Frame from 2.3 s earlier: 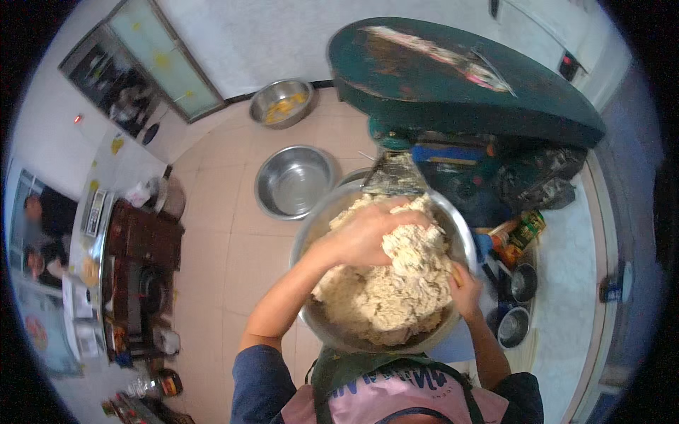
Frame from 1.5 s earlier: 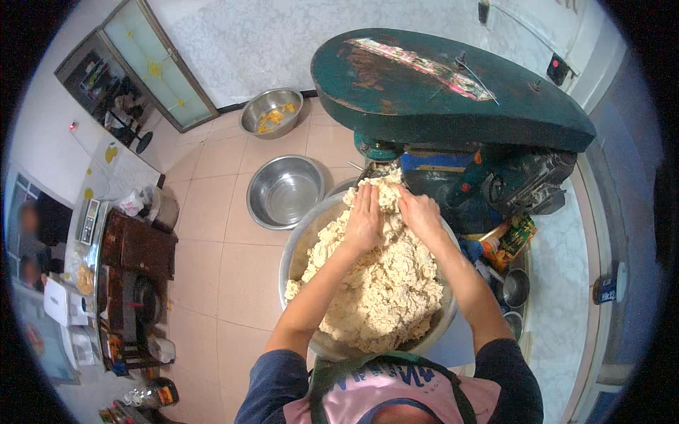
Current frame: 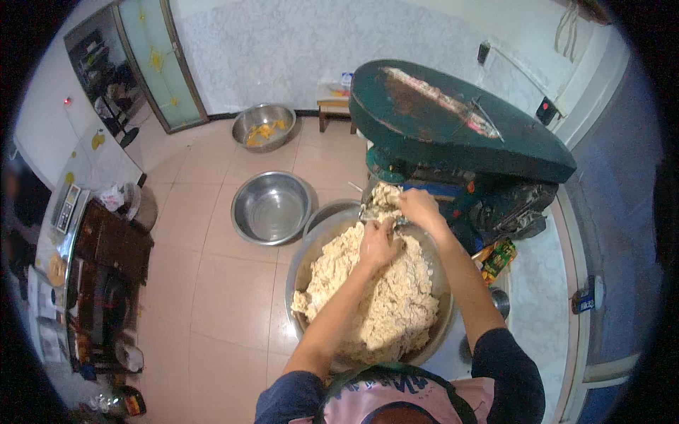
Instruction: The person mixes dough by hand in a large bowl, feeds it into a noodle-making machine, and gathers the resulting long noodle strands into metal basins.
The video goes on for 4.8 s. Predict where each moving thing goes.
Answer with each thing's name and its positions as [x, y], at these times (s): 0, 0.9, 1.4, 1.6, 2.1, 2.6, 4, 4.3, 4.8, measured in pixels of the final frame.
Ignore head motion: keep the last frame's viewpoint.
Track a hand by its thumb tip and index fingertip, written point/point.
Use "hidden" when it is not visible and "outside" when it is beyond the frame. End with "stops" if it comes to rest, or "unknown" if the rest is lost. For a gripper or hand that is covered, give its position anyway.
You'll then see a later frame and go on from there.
pale crumbly dough: [371, 288] [372, 289] [386, 290] [379, 292] [370, 291] [375, 295] [369, 291] stops
short wooden stick: hidden hidden hidden [399, 196] [430, 291] [438, 296] [452, 236] [419, 243] [401, 274]
left hand: [397, 241]/[392, 219] [360, 189]/[358, 190] [385, 236]/[376, 242] [382, 247]/[361, 236] [388, 290]/[383, 273] [321, 326]/[334, 286] [399, 274]/[397, 274] [399, 307]/[391, 288] [380, 268]/[376, 274]
right hand: [399, 199]/[403, 204] [393, 206]/[392, 200] [406, 200]/[403, 192] [409, 212]/[408, 206] [436, 304]/[438, 291] [441, 305]/[440, 291] [429, 250]/[425, 246] [419, 244]/[426, 238] [384, 283]/[386, 269]

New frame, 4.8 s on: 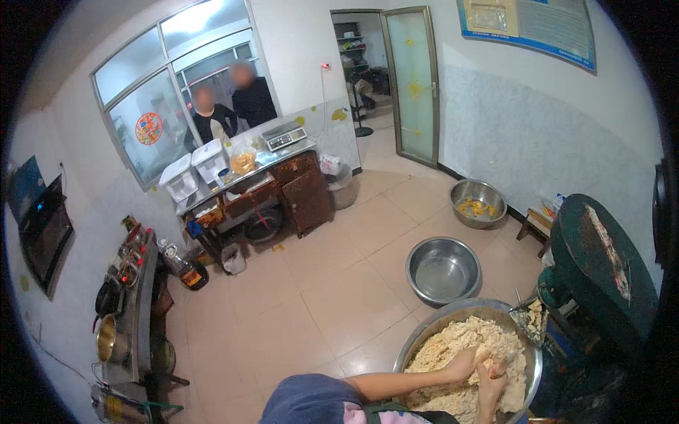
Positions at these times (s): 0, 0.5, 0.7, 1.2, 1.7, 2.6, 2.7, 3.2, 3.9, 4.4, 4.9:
pale crumbly dough: [467, 363] [474, 367] [479, 369] [473, 374] stops
short wooden stick: [495, 370] [470, 381] [463, 388] [535, 306] [541, 321] [541, 313] [538, 308] [539, 318] [544, 311] [544, 335] [542, 360]
left hand: [490, 352]/[480, 358] [478, 359]/[466, 361] [475, 352]/[464, 361] [477, 360]/[469, 354] [456, 181]/[450, 183] [431, 365]/[425, 365] [429, 366]/[420, 365] [428, 365]/[425, 364] [601, 212]/[608, 158] [604, 194]/[609, 142] [476, 355]/[510, 338]
right hand: [480, 367]/[489, 359] [465, 378]/[469, 377] [461, 379]/[465, 379] [526, 315]/[533, 310] [538, 331]/[540, 326] [537, 326]/[544, 312] [535, 323]/[541, 312] [536, 325]/[536, 324] [545, 312]/[545, 316] [537, 310]/[538, 311] [533, 371]/[541, 368]

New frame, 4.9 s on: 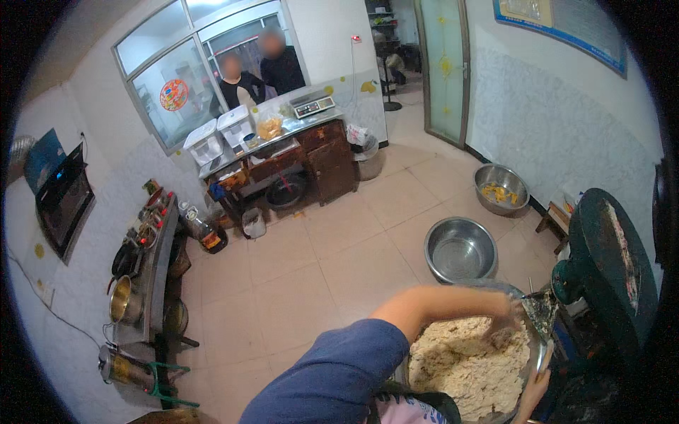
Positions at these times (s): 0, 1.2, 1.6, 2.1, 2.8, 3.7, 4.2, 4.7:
pale crumbly dough: [470, 360] [474, 349] [470, 354] [474, 356] [476, 348] [471, 344] [469, 352] [469, 351]
short wooden stick: [545, 356] [462, 373] [462, 375] [494, 368] [510, 329] [548, 283] [537, 307] [553, 315]
left hand: [483, 339]/[518, 328] [430, 377]/[467, 347] [429, 382]/[461, 367] [483, 342]/[490, 326] [496, 330]/[493, 312] [460, 369]/[460, 362] [488, 346]/[499, 298] [493, 360]/[498, 339]
right hand: [535, 366]/[542, 365] [446, 387]/[469, 378] [455, 384]/[465, 376] [493, 368]/[500, 364] [491, 336]/[509, 320] [535, 299]/[549, 292] [522, 324]/[533, 317] [537, 331]/[546, 327]

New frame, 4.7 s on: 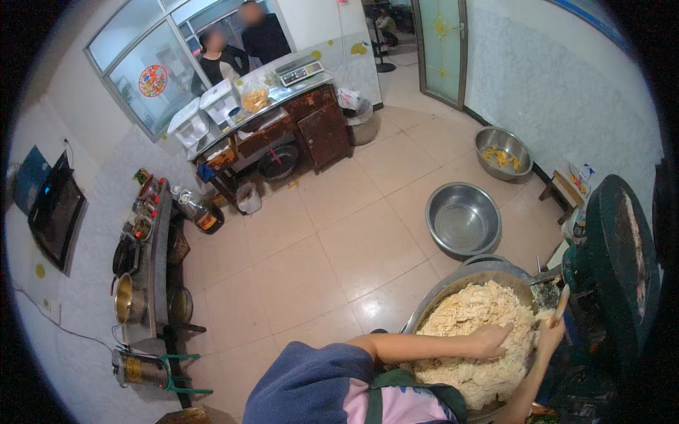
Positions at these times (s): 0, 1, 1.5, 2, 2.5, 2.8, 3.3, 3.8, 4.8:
pale crumbly dough: [475, 339] [482, 352] [481, 349] [485, 348] [475, 342] stops
short wooden stick: [561, 303] [559, 307] [555, 294] [555, 289] [519, 325] [552, 304] [562, 280] [559, 282] [554, 287]
left hand: [500, 351]/[505, 328] [487, 328]/[494, 305] [471, 304]/[471, 292] [487, 285]/[489, 289] [511, 320]/[488, 311] [512, 327]/[510, 316] [477, 328]/[477, 305] [557, 327]/[586, 280] [437, 342]/[437, 328]
right hand: [544, 319]/[553, 315] [556, 316]/[554, 317] [549, 303]/[549, 304] [552, 299]/[551, 300] [502, 330]/[519, 314] [527, 317]/[539, 319] [555, 292]/[563, 289] [556, 306]/[558, 308] [550, 296]/[554, 293]

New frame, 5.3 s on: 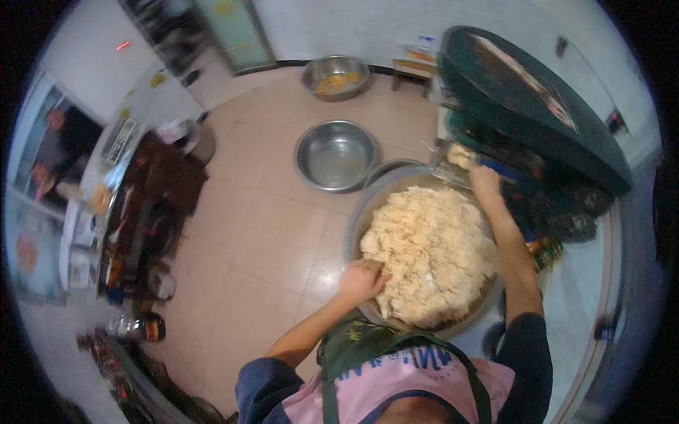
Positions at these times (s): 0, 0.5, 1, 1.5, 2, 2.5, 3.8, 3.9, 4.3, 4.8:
short wooden stick: [474, 166] [468, 167] [466, 159] [470, 162] [467, 162] [457, 174] [495, 226] [483, 250] [475, 275] [432, 284]
left hand: [389, 278]/[380, 269] [386, 277]/[378, 270] [389, 277]/[380, 270] [389, 277]/[382, 272] [387, 275]/[379, 272] [384, 276]/[376, 272] [400, 255]/[395, 235] [430, 243]/[423, 213] [450, 235]/[451, 214] [416, 276]/[434, 264]
right hand: [477, 178]/[477, 178] [475, 178]/[474, 180] [468, 164]/[465, 161] [472, 171]/[472, 171] [467, 167]/[466, 159] [463, 181]/[460, 177] [492, 232]/[501, 236] [480, 256]/[487, 254] [463, 278]/[475, 264] [430, 294]/[439, 278]

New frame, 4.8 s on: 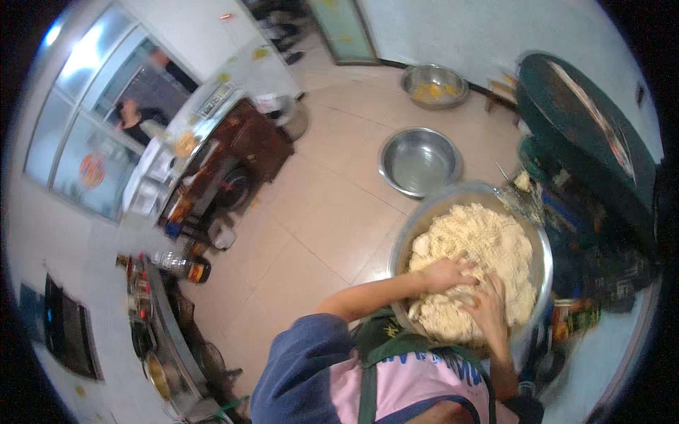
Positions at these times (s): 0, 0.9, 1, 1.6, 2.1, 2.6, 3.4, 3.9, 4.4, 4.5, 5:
pale crumbly dough: [470, 270] [469, 271] [469, 270] [475, 272] [477, 274] [482, 279] [478, 273] stops
short wooden stick: [467, 299] [506, 259] [509, 255] [541, 232] [517, 178] [533, 203] [529, 191] [533, 189] [535, 191] [530, 196] [525, 191]
left hand: [454, 286]/[474, 280] [487, 235]/[478, 235] [486, 238]/[477, 235] [491, 273]/[490, 263] [481, 265]/[477, 245] [512, 209]/[516, 198] [520, 215]/[517, 199] [517, 217]/[512, 195] [524, 223]/[522, 189] [522, 227]/[523, 190] [517, 227]/[521, 194]
right hand: [462, 308]/[475, 295] [477, 269]/[493, 266] [479, 267]/[494, 265] [514, 231]/[522, 233] [513, 193]/[520, 190] [532, 213]/[533, 193] [533, 194]/[537, 197] [533, 194]/[535, 198] [536, 199]/[538, 201] [532, 199]/[533, 201] [529, 202]/[530, 191]

